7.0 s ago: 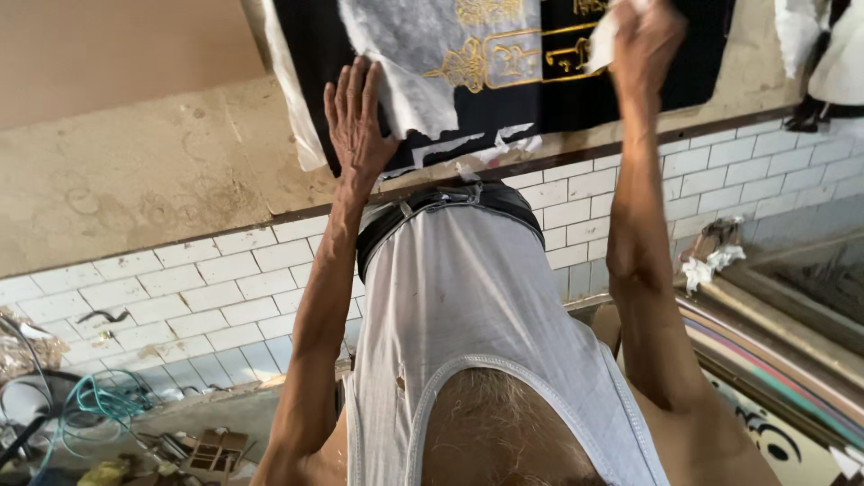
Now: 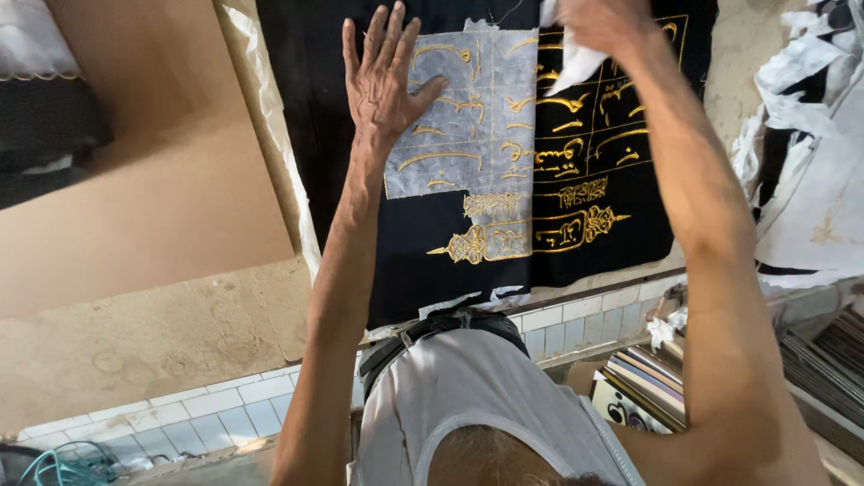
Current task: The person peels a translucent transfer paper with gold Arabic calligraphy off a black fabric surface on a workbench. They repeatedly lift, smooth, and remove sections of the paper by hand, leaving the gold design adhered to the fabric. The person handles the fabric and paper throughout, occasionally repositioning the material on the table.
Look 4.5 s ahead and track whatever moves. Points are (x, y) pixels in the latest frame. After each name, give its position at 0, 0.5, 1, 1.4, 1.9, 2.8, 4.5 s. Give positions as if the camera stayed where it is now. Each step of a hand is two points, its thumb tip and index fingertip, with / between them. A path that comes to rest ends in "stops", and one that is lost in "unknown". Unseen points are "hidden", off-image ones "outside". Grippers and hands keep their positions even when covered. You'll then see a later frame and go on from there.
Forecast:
crumpled white paper scrap: (574, 61) (545, 66) (527, 89) (512, 87) (644, 209) hidden hidden
left hand: (453, 73)/(419, 9) (449, 76)/(418, 15) (453, 66)/(436, 20) (462, 58)/(463, 34) (450, 69)/(448, 33) (375, 300)/(338, 272) (356, 241)/(360, 235)
right hand: (556, 4)/(574, 17) (525, 9)/(525, 8) (514, 13)/outside (471, 20)/(459, 26) (668, 184)/(671, 186) (461, 264)/(461, 249) (715, 247)/(708, 239)

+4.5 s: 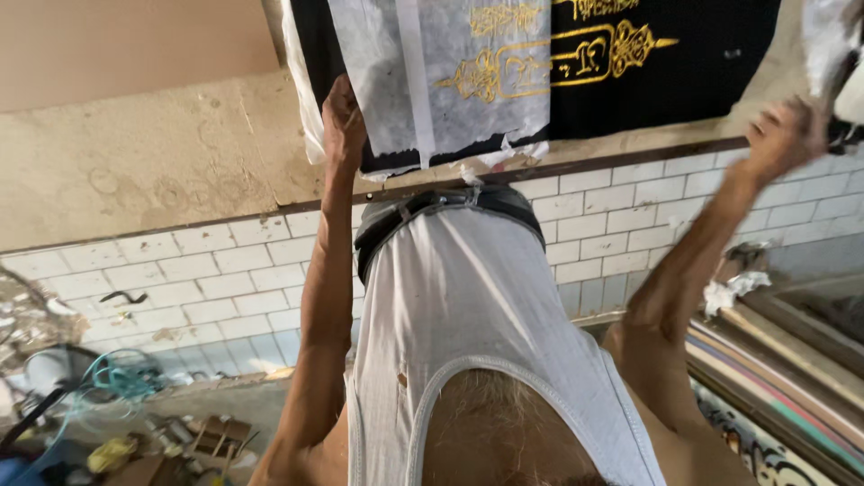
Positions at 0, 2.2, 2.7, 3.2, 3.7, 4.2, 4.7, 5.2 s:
black fabric panel with gold calligraphy: (432, 61) (432, 24) stops
translucent white paper sheet: (412, 81) (765, 86) (790, 256) hidden hidden hidden hidden hidden
small white paper scrap: hidden (564, 96) (548, 95) (520, 47) (592, 38) (530, 52) (604, 109) hidden
left hand: (362, 92)/(367, 87) (474, 126)/(463, 53) (466, 121)/(453, 49) (478, 119)/(467, 46) (480, 125)/(469, 51) (513, 98)/(517, 39) (508, 99)/(507, 35) (429, 42)/outside
right hand: (798, 92)/(788, 87) (761, 150)/(766, 139) (531, 102)/(539, 88) (515, 50)/(536, 32) (599, 41)/(599, 49) (518, 94)/(550, 62) (607, 107)/(618, 106) (562, 88)/(571, 70)

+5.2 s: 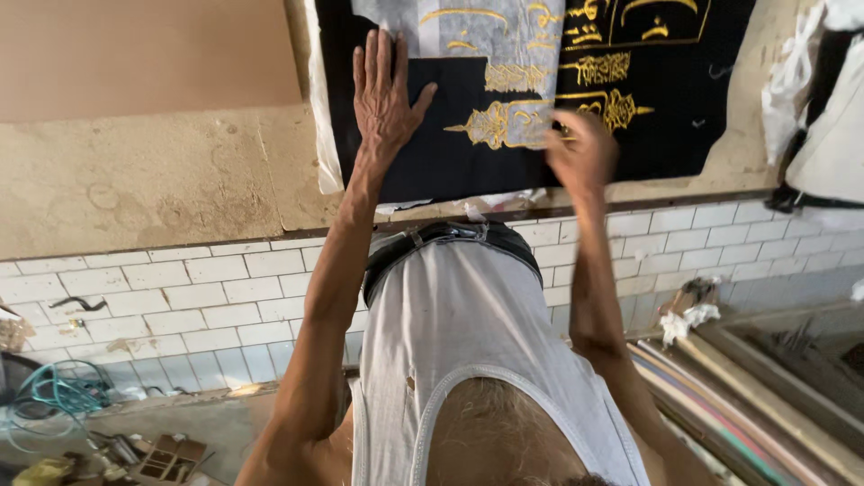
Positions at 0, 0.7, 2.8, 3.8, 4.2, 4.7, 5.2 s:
black fabric panel with gold calligraphy: (445, 68) (445, 68) (445, 68) (445, 68) (450, 89) (464, 92) (453, 99)
left hand: (433, 83)/(398, 34) (434, 66)/(391, 16) outside (389, 198)/(348, 155) (388, 177)/(377, 168) (412, 175)/(386, 147) (412, 168)/(375, 134)
right hand: (552, 135)/(560, 120) outside unknown

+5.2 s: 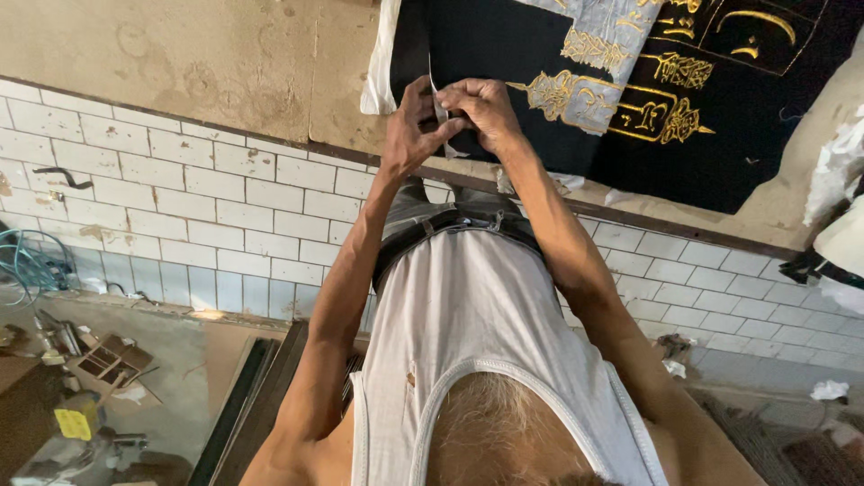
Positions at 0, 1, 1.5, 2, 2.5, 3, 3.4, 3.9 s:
black fabric panel with gold calligraphy: (527, 54) (773, 79) (755, 74) stops
black fabric panel with gold calligraphy: hidden (518, 57) (518, 73) (515, 34) stops
translucent white paper sheet: hidden (478, 74) (478, 74) (580, 44) (569, 2) (671, 57) (631, 204) (677, 292)
left hand: (456, 123)/(428, 78) (425, 113)/(414, 91) (418, 92)/(431, 102) (480, 117)/(449, 57) (508, 62)/(519, 4) (536, 65)/outside (542, 149)/(564, 92) (468, 75)/(465, 33)
right hand: (445, 98)/(443, 98) (815, 177)/(850, 175) (516, 164)/(551, 109) (580, 50)/(587, 39) (530, 51)/outside (693, 24)/(698, 30) (642, 226)/(658, 213) (705, 293)/(742, 303)

